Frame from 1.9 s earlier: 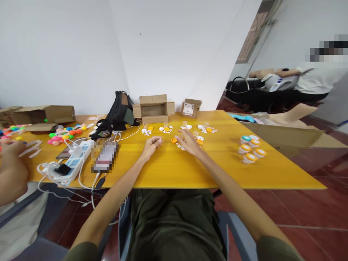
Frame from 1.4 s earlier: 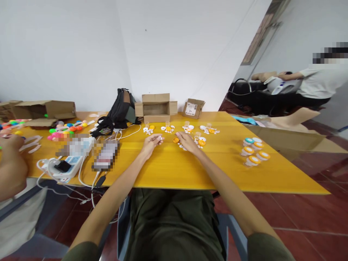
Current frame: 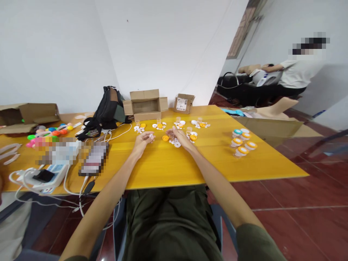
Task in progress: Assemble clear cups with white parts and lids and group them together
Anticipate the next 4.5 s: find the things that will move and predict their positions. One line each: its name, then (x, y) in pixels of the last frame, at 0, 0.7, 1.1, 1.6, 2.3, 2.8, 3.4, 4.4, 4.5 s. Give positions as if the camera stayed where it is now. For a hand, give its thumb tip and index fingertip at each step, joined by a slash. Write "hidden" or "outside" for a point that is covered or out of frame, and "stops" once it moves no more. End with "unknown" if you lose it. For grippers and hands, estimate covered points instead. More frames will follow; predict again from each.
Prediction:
orange lid: (165, 138) (155, 145) (154, 145) (154, 145) (153, 144) (152, 147) stops
large white disc: (177, 144) (167, 151) (166, 150) (166, 150) (166, 150) (165, 157) stops
clear plastic cup: (171, 135) (159, 141) stops
left hand: (157, 138)/(154, 134) (153, 139)/(153, 136) (153, 141)/(155, 141) (162, 146)/(161, 140) (160, 146)/(160, 142) (147, 143)/(152, 142) (153, 144)/(156, 142) (148, 142)/(154, 141) (147, 141)/(155, 140)
right hand: (169, 125)/(164, 134) (158, 130)/(153, 141) (164, 131)/(160, 138) (163, 146)/(162, 145) (163, 155)/(165, 150) (162, 161)/(163, 154) (165, 145)/(162, 145) (166, 150)/(163, 152) (167, 149)/(163, 153)

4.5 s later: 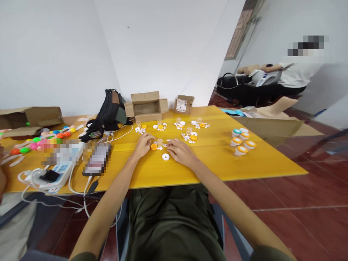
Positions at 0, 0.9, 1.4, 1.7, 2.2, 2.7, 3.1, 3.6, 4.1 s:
left hand: (148, 142)/(156, 141) (159, 147)/(163, 148) (161, 149)/(163, 152) (163, 152)/(166, 154) (156, 151)/(159, 151) (157, 150)/(160, 152) (167, 155)/(167, 157) (167, 154)/(169, 155) (159, 143)/(162, 142)
right hand: (168, 149)/(164, 153) (168, 149)/(164, 151) (163, 161)/(163, 156) (166, 154)/(166, 151) (170, 158)/(170, 157) (175, 149)/(171, 150) (174, 149)/(170, 151) (169, 157)/(170, 155) (163, 156)/(165, 153)

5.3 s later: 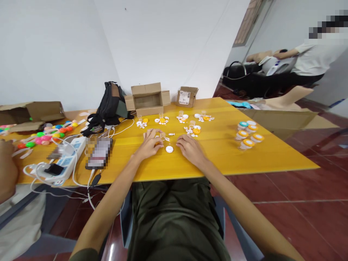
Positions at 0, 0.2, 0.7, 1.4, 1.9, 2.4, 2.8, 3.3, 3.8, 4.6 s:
left hand: (162, 146)/(162, 148) (164, 145)/(164, 148) (168, 146)/(168, 150) (169, 148)/(169, 151) (169, 151)/(169, 151) (170, 152)/(170, 153) (173, 154)/(170, 154) stops
right hand: (177, 143)/(174, 147) (177, 144)/(174, 148) (175, 144)/(174, 148) (172, 146)/(170, 151) (175, 149)/(170, 152) (174, 150)/(171, 153) stops

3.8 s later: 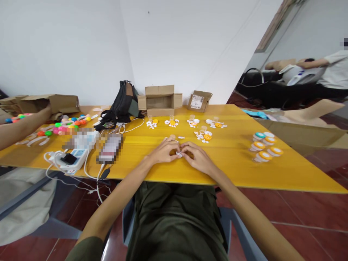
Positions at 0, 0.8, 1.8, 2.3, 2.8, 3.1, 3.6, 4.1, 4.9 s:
right hand: (181, 153)/(180, 157) (182, 151)/(181, 156) (182, 150)/(182, 154) (182, 150)/(182, 152) (181, 145)/(177, 149) (180, 147)/(176, 151) (182, 149)/(178, 152) (181, 151)/(176, 154) (182, 149)/(179, 152)

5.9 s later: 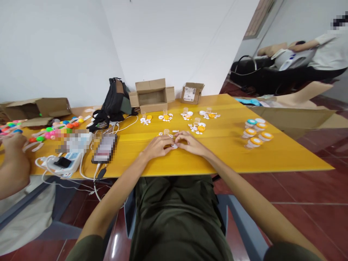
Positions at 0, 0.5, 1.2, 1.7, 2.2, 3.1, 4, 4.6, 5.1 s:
orange lid: hidden hidden hidden hidden (157, 135) (158, 138) (170, 143) stops
left hand: (174, 148)/(175, 149) (174, 147)/(175, 149) (174, 148)/(175, 149) (172, 147)/(173, 144) (159, 136)/(160, 132) (159, 139)/(163, 136) (173, 145)/(177, 142) (175, 148)/(177, 144) (176, 148)/(177, 145)
right hand: (174, 145)/(174, 146) (174, 145)/(173, 145) (174, 144)/(172, 145) (176, 140)/(175, 140) (171, 137)/(168, 137) (175, 132)/(173, 134) (171, 152)/(172, 145) stops

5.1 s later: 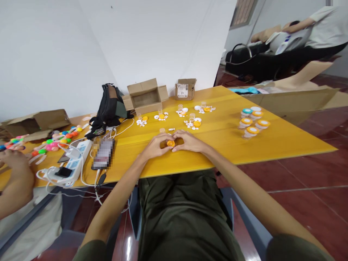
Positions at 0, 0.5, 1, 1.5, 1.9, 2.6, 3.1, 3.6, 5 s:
left hand: (173, 146)/(174, 144) (173, 146)/(174, 142) (172, 149)/(172, 141) (174, 146)/(170, 141) (173, 141)/(169, 137) (173, 143)/(170, 135) (173, 142)/(170, 136) (173, 143)/(172, 137) (162, 139)/(159, 138)
right hand: (170, 152)/(169, 144) (170, 146)/(168, 140) (170, 145)/(169, 139) (170, 146)/(170, 142) (170, 142)/(169, 137) (170, 143)/(171, 139) (170, 142)/(171, 140) (168, 142)/(170, 141) (171, 131)/(169, 134)

